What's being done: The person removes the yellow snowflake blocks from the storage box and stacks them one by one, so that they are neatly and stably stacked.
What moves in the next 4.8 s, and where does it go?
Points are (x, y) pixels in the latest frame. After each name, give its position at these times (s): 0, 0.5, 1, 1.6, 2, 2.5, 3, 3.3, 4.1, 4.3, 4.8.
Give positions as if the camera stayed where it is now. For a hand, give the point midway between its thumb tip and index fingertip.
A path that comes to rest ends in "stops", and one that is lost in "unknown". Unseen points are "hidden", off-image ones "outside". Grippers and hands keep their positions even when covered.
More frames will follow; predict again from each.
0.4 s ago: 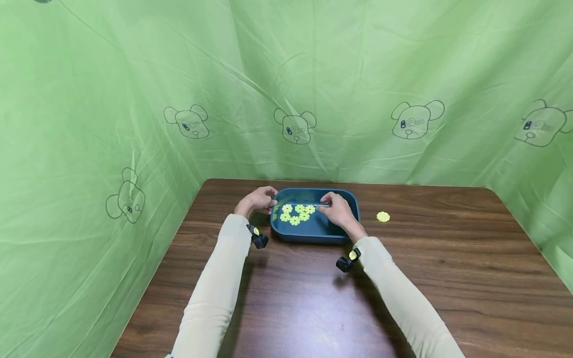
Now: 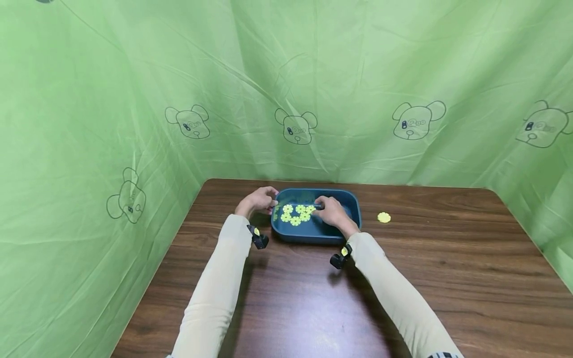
yellow snowflake block: (310, 209) (311, 210) (317, 216) (317, 212) (321, 204) (333, 200) (351, 201) (358, 202) (382, 209) (385, 212) (385, 215)
right hand: (313, 208) (310, 211) (318, 218) (320, 210) (325, 203) (339, 198) (356, 199) (365, 200) (388, 209) (391, 211) (393, 216)

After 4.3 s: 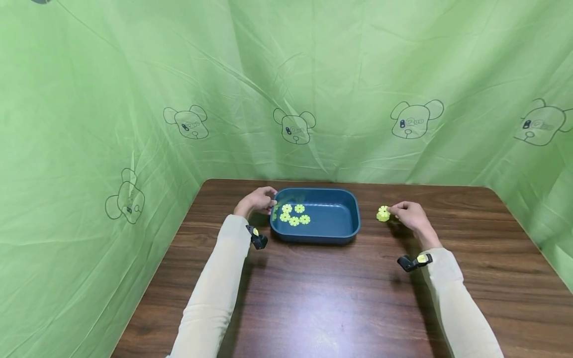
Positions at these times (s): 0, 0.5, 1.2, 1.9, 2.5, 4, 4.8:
right hand: (390, 210) (391, 215) (392, 214) (388, 199) (364, 192) (314, 206) (306, 217)

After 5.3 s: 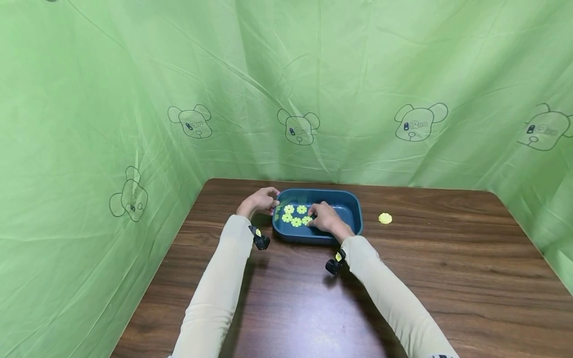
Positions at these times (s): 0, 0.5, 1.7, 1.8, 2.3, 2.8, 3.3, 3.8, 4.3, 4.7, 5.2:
yellow snowflake block: (307, 221) (309, 220) (330, 203) (333, 203) (347, 202) (360, 203) (373, 206) (384, 211) (387, 216) stops
right hand: (307, 222) (311, 219) (334, 201) (337, 201) (353, 200) (366, 202) (379, 206) (390, 210) (394, 217) (394, 217) (395, 211)

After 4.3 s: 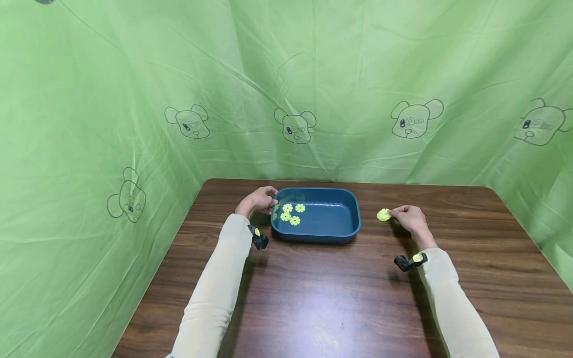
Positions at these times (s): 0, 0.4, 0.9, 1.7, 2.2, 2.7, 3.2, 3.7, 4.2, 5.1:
right hand: (392, 214) (392, 214) (392, 208) (361, 195) (341, 196) (321, 203) (306, 209) (296, 217) stops

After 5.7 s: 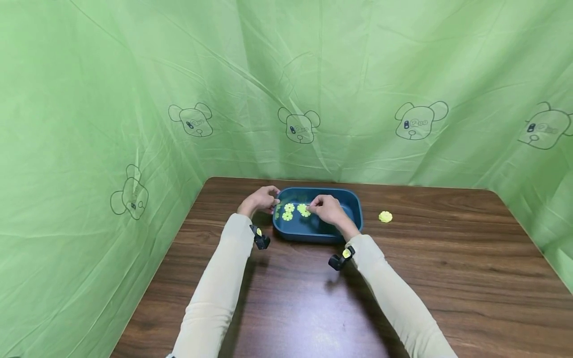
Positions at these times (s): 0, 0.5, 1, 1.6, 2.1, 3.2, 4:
yellow snowflake block: (305, 211) (317, 206) (333, 200) (355, 198) (367, 201) (386, 211) (387, 214)
right hand: (308, 210) (321, 205) (338, 199) (361, 198) (372, 201) (393, 212) (394, 215)

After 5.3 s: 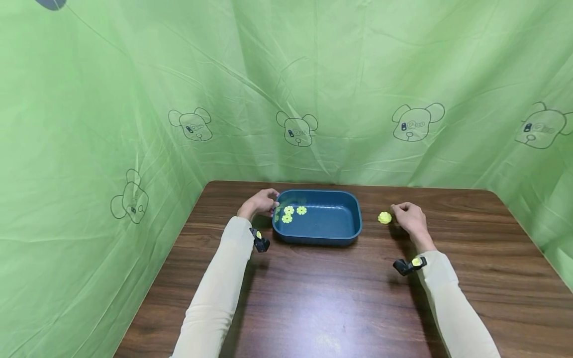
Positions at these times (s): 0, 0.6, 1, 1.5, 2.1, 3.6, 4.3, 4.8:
yellow snowflake block: (302, 210) (302, 210) (302, 210) (302, 210) (302, 210) (304, 216) (310, 209) (318, 202)
right hand: (395, 207) (373, 196) (356, 193) (332, 196) (311, 204) (306, 218) (313, 207) (322, 201)

